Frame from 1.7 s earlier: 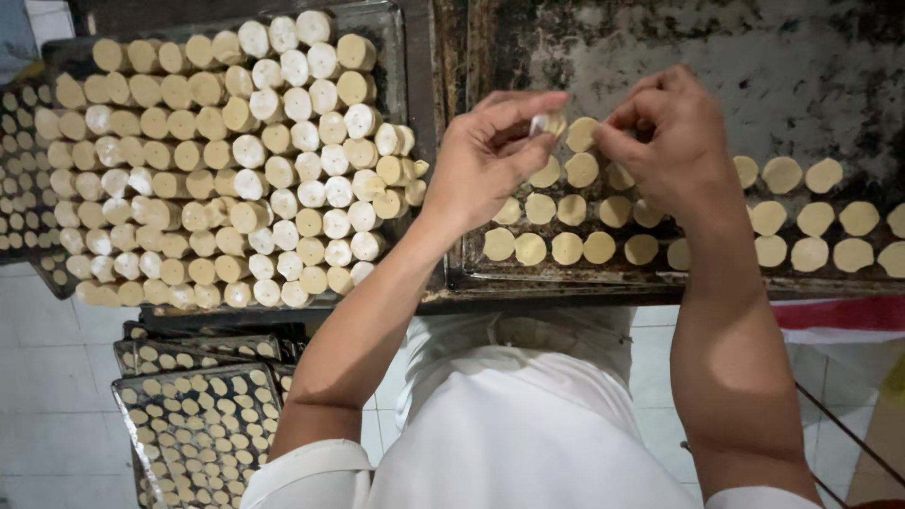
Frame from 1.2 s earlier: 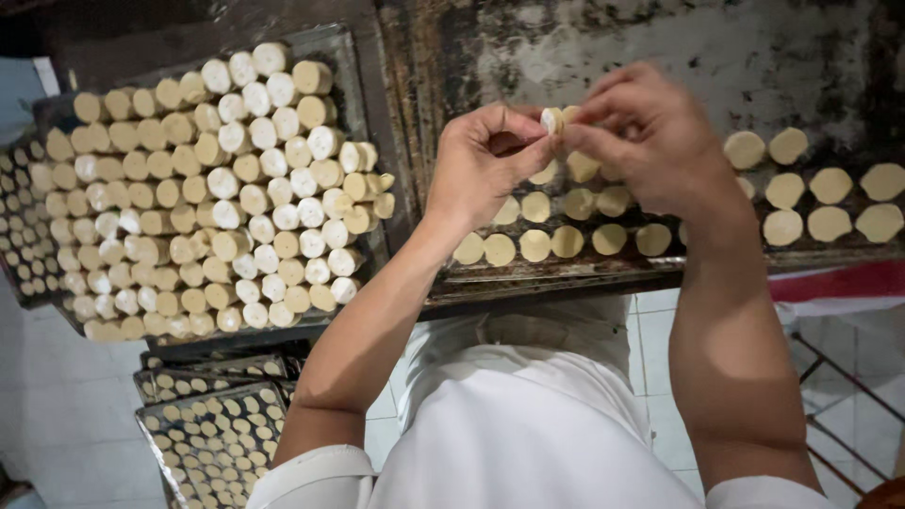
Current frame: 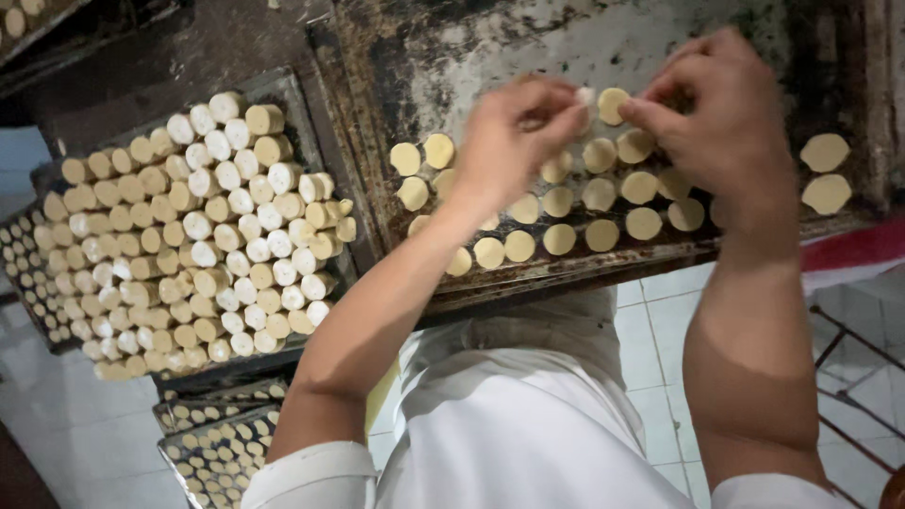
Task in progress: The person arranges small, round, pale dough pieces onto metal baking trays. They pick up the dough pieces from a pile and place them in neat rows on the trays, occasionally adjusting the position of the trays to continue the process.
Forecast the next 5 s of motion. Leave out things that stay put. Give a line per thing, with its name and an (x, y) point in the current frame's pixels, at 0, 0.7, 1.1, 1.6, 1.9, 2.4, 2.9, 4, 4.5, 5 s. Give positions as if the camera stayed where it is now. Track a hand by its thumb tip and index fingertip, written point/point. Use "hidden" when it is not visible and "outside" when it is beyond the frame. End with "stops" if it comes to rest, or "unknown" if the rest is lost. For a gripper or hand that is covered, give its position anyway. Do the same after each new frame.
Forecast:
yellow dough disc stack: (263, 119) (299, 127) (352, 162) (384, 147) (391, 146) (379, 128) (444, 138) (408, 141) (417, 164) (434, 147)
left hand: (582, 114)/(583, 109) (305, 143)/(312, 118) (385, 168)/(375, 139) (400, 159)/(396, 130) (413, 153)/(407, 122) (402, 139)/(398, 108) (461, 143)/(461, 111) (431, 156)/(426, 118) (438, 176)/(434, 143) (450, 165)/(452, 131)
right hand: (623, 105)/(646, 100) (515, 109)/(523, 98) (385, 157)/(388, 152) (419, 146)/(436, 141) (445, 132)/(461, 127) (491, 107)/(508, 102) (501, 103)/(515, 97) (474, 132)/(481, 108) (442, 171)/(451, 159) (455, 148)/(465, 141)

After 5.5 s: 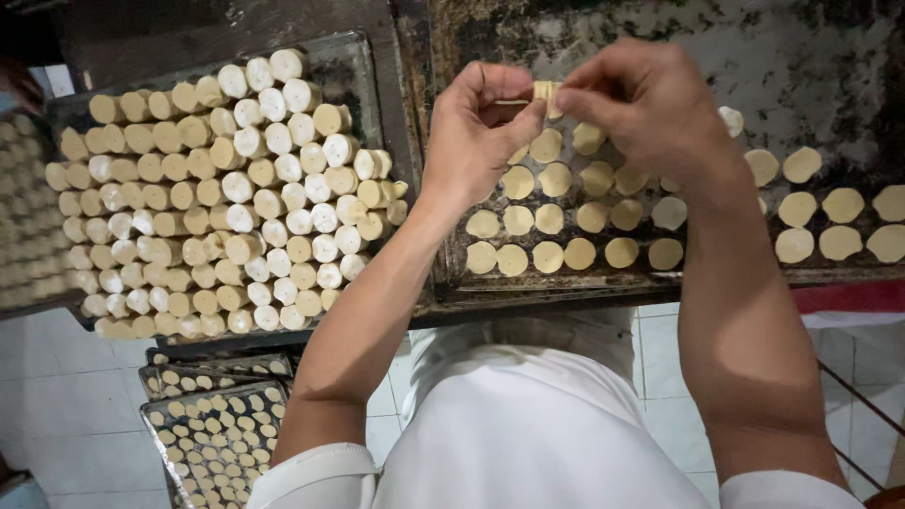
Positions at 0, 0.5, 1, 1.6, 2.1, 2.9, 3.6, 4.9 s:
yellow dough disc stack: (546, 96) (600, 76) (609, 73) (636, 84) (636, 84) (592, 99) (612, 112) (718, 61)
left hand: (539, 108)/(526, 82) (594, 86)/(585, 88) (602, 90)/(594, 90) (619, 80)/(623, 81) (626, 78)/(627, 86) (592, 117)/(602, 81) (631, 114)/(621, 100) (709, 73)/(705, 57)
right hand: (565, 101)/(570, 96) (619, 96)/(639, 90) (645, 65)/(647, 70) (668, 71)/(671, 71) (690, 64)/(707, 60) (754, 118)/(775, 106) (694, 90)/(704, 100) (779, 66)/(780, 57)

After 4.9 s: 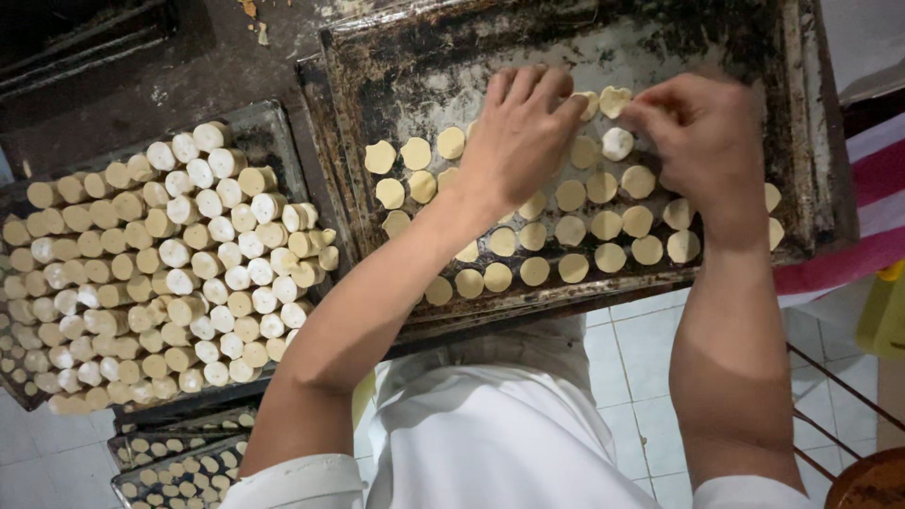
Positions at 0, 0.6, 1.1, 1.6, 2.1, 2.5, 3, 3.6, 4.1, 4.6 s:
floured dough disc stack: (211, 136) (211, 136) (253, 150) (295, 164) (336, 178) (371, 152) (385, 147) (437, 120) (461, 109) (478, 99)
left hand: (579, 116)/(575, 102) (331, 133)/(311, 105) (248, 158)/(262, 171) (268, 154)/(241, 131) (346, 189)/(337, 159) (376, 163)/(367, 134) (398, 158)/(385, 120) (428, 133)/(410, 146) (458, 119)/(444, 129) (470, 107)/(466, 110)
right hand: (629, 106)/(631, 97) (641, 114)/(650, 107) (541, 184)/(536, 173) (348, 219)/(351, 207) (346, 176)/(352, 178) (394, 153)/(405, 151) (412, 134)/(424, 132) (456, 110)/(470, 108) (471, 117)/(480, 120) (529, 89)/(552, 88)

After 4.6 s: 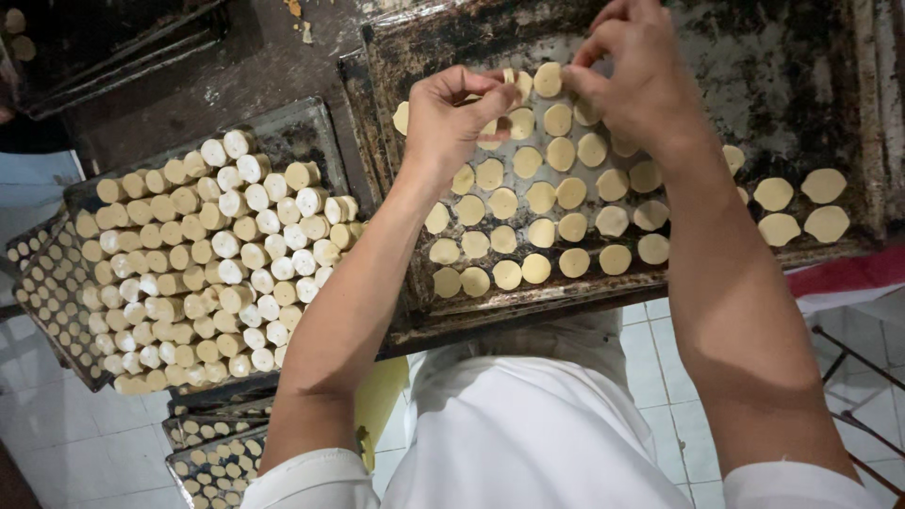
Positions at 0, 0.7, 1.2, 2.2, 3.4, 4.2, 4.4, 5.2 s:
floured dough disc stack: (515, 85) (568, 63) (612, 50) (685, 36) (764, 37) (765, 60) (753, 65) (730, 64)
left hand: (506, 91)/(502, 95) (557, 76)/(563, 79) (616, 70)/(626, 24) (688, 50)/(695, 6) (757, 45)/(762, 2) (748, 76)/(732, 75) (740, 87)/(730, 88) (722, 72)/(718, 73)
right hand: (565, 70)/(589, 68) (580, 69)/(592, 64) (658, 38)/(681, 38) (718, 46)/(740, 34) (830, 24)/(840, 21) (799, 63)/(801, 63) (770, 82)/(788, 81) (810, 59)/(824, 51)

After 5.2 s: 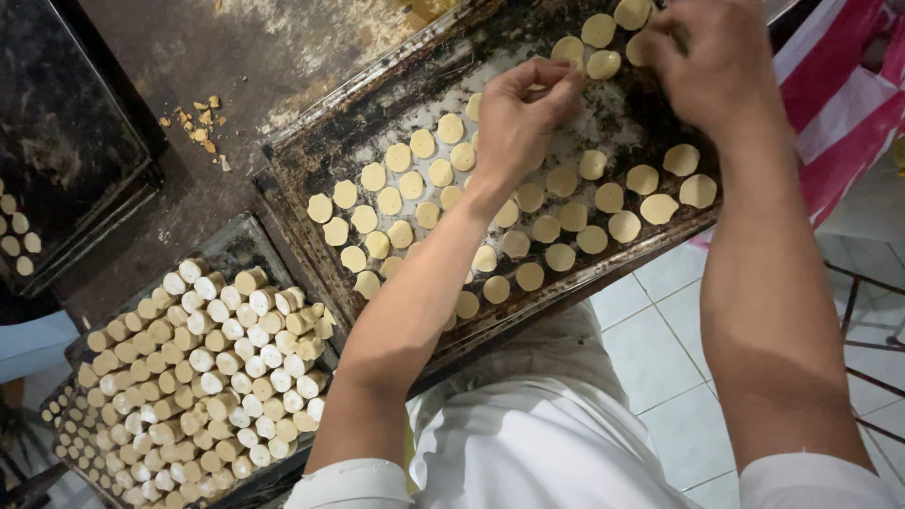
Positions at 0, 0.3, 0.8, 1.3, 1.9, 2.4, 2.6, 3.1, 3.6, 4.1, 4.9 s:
floured dough disc stack: (577, 69) (564, 77) (548, 92) hidden hidden hidden hidden hidden hidden hidden hidden
yellow dough disc stack: (250, 281) (250, 281) (250, 281) (250, 281) (250, 281) (265, 236) (272, 215) (488, 149) (523, 154) (542, 160) (570, 137)
left hand: (574, 78)/(576, 77) (556, 90)/(563, 87) (535, 95)/(523, 88) (534, 132)/(536, 115) (469, 153)/(459, 129) (234, 293)/(216, 279) (282, 223)/(264, 191) (491, 163)/(486, 129) (525, 164)/(522, 132) (535, 168)/(542, 164) (567, 161)/(570, 153)
right hand: (646, 44)/(655, 34) (581, 74)/(588, 66) (590, 90)/(602, 70) (581, 109)/(598, 92) (571, 86)/(581, 64) (605, 110)/(614, 96) (570, 120)/(580, 105) (506, 162)/(505, 152) (543, 156)/(550, 144) (557, 171)/(565, 157) (583, 149)/(598, 144)

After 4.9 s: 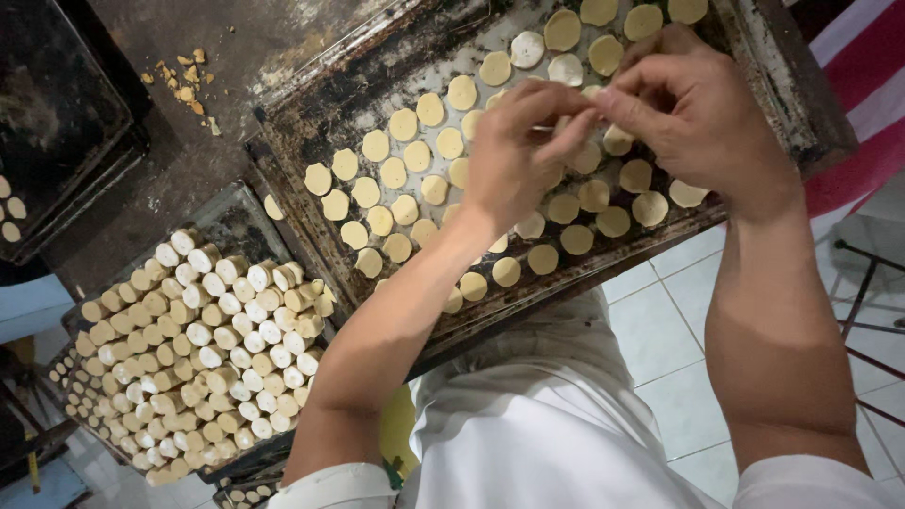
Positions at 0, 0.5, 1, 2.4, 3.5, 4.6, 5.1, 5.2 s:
yellow dough disc stack: (591, 96) (573, 112) (561, 114) (651, 82) hidden (330, 220) hidden hidden
left hand: (587, 122)/(590, 114) (560, 132)/(564, 84) (560, 132)/(548, 124) (646, 101)/(641, 107) (607, 162)/(629, 122) (324, 229)/(325, 225) (283, 241)/(275, 229) (266, 245)/(256, 237)
right hand: (605, 109)/(621, 104) (586, 107)/(601, 99) (575, 121)/(582, 112) (678, 88)/(693, 73) (715, 104)/(741, 92) (338, 237)/(343, 232) (484, 132)/(493, 119) (477, 156)/(485, 148)

